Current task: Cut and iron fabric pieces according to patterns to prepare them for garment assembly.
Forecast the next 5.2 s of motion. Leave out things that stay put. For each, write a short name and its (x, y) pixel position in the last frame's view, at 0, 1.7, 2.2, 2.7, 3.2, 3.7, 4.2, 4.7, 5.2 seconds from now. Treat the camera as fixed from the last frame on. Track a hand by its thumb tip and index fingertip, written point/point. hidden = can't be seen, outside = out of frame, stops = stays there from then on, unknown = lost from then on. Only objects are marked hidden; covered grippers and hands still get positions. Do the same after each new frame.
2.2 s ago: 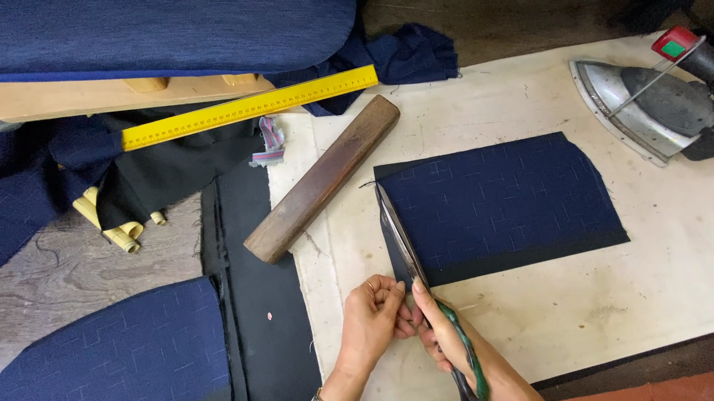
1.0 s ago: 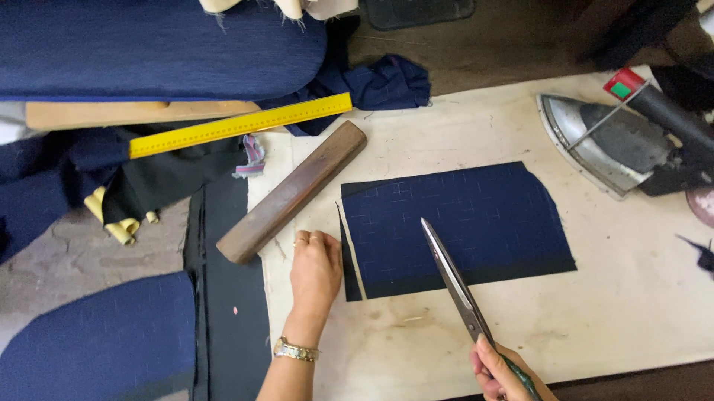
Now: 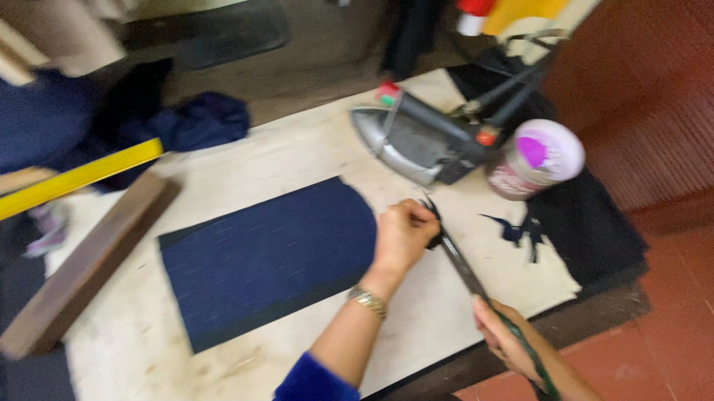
large tailor's shears with green handles: (477, 290) (449, 326) (452, 307) (455, 288) (446, 318) (408, 269) (413, 269) (417, 254) (417, 243)
steam iron with black handle: (422, 139) (432, 135) (389, 105) (349, 77) stops
tapered black fabric offcut: (431, 228) (495, 254) stops
left hand: (431, 225)/(431, 221) (432, 134)/(458, 105) (393, 81)/(413, 73) (367, 182)/(388, 134) (362, 262)/(371, 239) (361, 271)/(372, 241) (370, 267)/(373, 240) (362, 230)/(320, 203) (361, 228)/(319, 200)
right hand: (477, 302)/(480, 329) (458, 341)/(451, 371) unknown

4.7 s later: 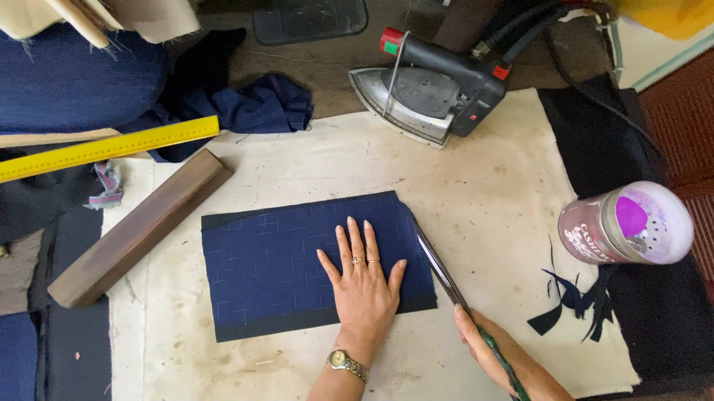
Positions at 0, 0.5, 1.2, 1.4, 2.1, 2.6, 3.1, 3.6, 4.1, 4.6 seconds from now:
large tailor's shears with green handles: (459, 301) (461, 287) (475, 256) (477, 252) (470, 218) (476, 215) (460, 200) (475, 198) (441, 196) (443, 196)
left hand: (405, 261)/(367, 223) (403, 258)/(366, 220) (405, 253)/(367, 216) (404, 254)/(365, 215) (403, 253)/(362, 215) (402, 254)/(360, 215) (399, 254)/(356, 217) (399, 254)/(356, 216) (399, 253)/(350, 217) (399, 252)/(350, 217)
right hand: (456, 305)/(467, 336) (459, 286)/(478, 331) (475, 263)/(495, 284) (474, 262)/(501, 281) (470, 230)/(483, 243) (474, 229)/(498, 231) (512, 231)/(460, 213) (476, 212)/(497, 197) (443, 209)/(451, 215) (444, 207)/(471, 205)

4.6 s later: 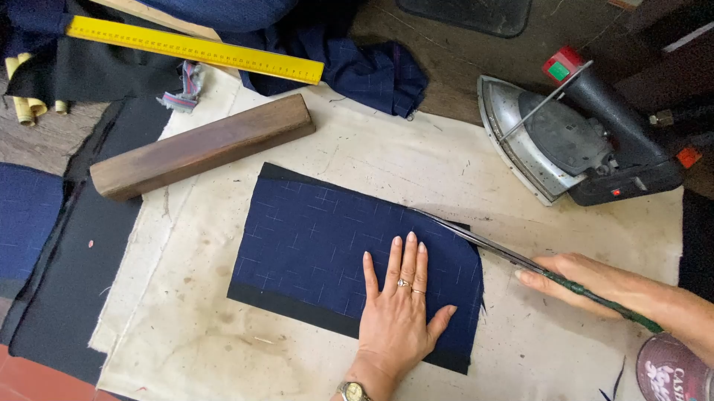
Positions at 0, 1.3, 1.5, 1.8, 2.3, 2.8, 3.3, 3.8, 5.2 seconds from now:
large tailor's shears with green handles: (524, 263) (502, 251) (487, 244) (483, 244) (471, 235) (472, 235) (453, 225) (439, 216) (401, 201)
left hand: (457, 307)/(423, 245) (389, 254)/(345, 209) (388, 254)/(344, 209) (388, 253)/(343, 209) (388, 254)/(343, 209) (388, 253)/(341, 208) (387, 253)/(338, 207) (386, 253)/(336, 207) (323, 217)/(268, 183)
right hand: (521, 277)/(553, 289) (507, 274)/(505, 262) (494, 268)/(491, 253) (480, 261)/(507, 270) (464, 253)/(465, 244) (466, 251)/(498, 257) (445, 244)/(467, 247) (431, 237)/(454, 240) (394, 221)/(420, 220)

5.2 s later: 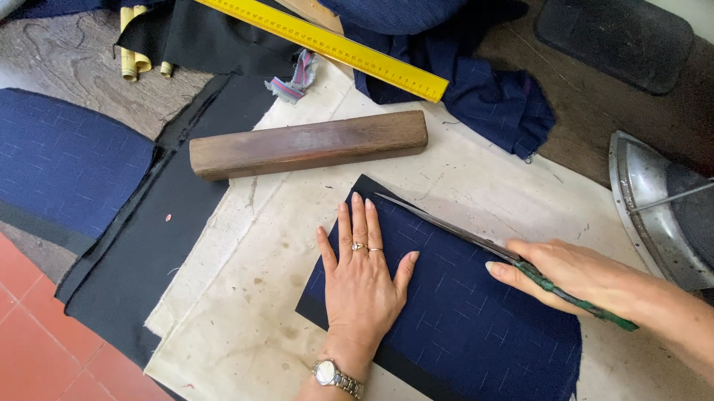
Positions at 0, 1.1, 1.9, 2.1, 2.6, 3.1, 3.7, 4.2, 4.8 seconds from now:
large tailor's shears with green handles: (502, 253) (480, 240) outside outside outside outside outside outside outside
bunch of thin black fabric trimmings: hidden (370, 185) (392, 198) (531, 247) (570, 311) (602, 377) outside outside hidden
left hand: (417, 252)/(369, 203) (415, 250)/(367, 201) (389, 188)/(375, 183) (536, 252)/(540, 249) (583, 305)/(571, 290) (563, 382)/(567, 375) outside outside (335, 263)/(316, 241)
right hand: (492, 274)/(519, 279) (462, 258)/(499, 257) outside outside outside outside outside outside outside

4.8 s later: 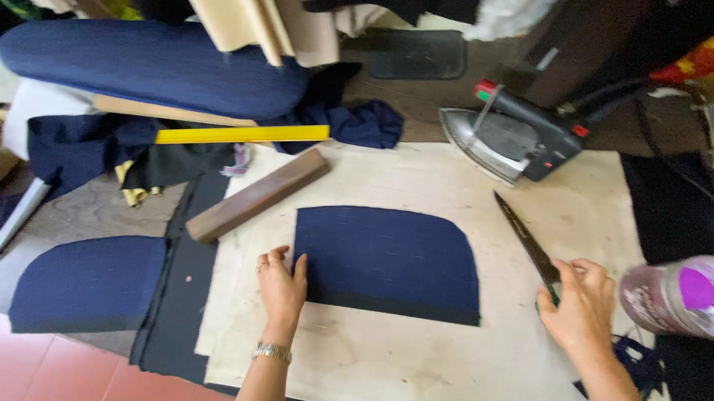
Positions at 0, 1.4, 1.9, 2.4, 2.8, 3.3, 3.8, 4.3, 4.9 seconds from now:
large tailor's shears with green handles: (547, 271) hidden hidden hidden hidden (516, 260) stops
navy patterned fabric panel with black backing: (387, 263) (237, 266) (47, 283) (43, 280) (63, 280) stops
long navy fabric piece with pale blue strip: (67, 156) (67, 156) (67, 156) (77, 157) (17, 164) (226, 221) (331, 250) (338, 254) (337, 254)
black fabric piece: (178, 164) (178, 164) (178, 164) (178, 164) (178, 164) (178, 164) (178, 164) (196, 171) (142, 140)
left hand: (302, 257)/(286, 249) (148, 264)/(153, 229) outside outside/(3, 231) outside/(23, 193) (189, 260)/(204, 248) (275, 221)/(264, 211) (181, 182)/(189, 179) (128, 86)/(125, 89)
right hand: (543, 293)/(554, 264) (321, 267)/(326, 273) (98, 263)/(111, 255) (125, 271)/(134, 271) (108, 219)/(117, 232) (299, 287)/(302, 299) (419, 266)/(415, 265) (431, 303)/(434, 296) (433, 299)/(433, 298)

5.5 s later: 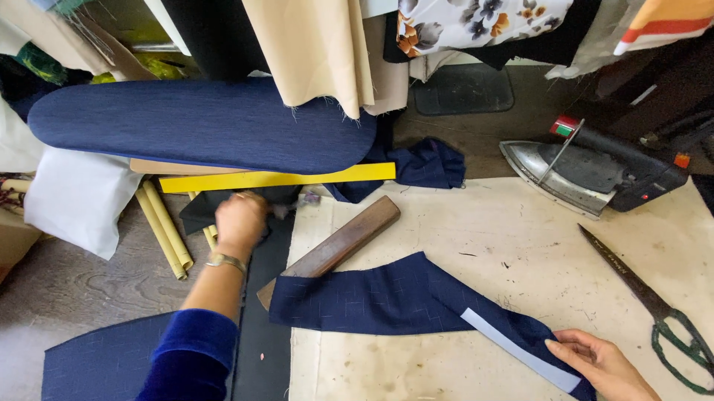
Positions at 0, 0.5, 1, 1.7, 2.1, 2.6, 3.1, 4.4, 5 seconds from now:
long navy fabric piece with pale blue strip: (424, 299) (426, 294) (397, 290) (382, 296) stops
black fabric piece: (229, 209) (227, 193) (258, 210) (212, 194) (264, 201) (241, 165) (331, 187) (489, 367) (472, 356)
blue padded sleeve board: (203, 125) (203, 125) (203, 125) (215, 130) (215, 125) (214, 121) (223, 126) stops
left hand: (255, 208)/(255, 210) (224, 166)/(216, 165) (268, 231)/(225, 178) (130, 154)/(137, 152) (233, 239)/(224, 173) (222, 173)/(223, 167) (317, 179)/(273, 210) (423, 375)/(399, 382) (299, 378)/(285, 361)
right hand: (552, 344)/(548, 338) (527, 326)/(526, 334) (414, 212)/(435, 211) (349, 128)/(355, 138) (344, 120)/(348, 121) (339, 103)/(344, 107) (364, 139)/(357, 145) outside/(520, 357) outside/(655, 357)

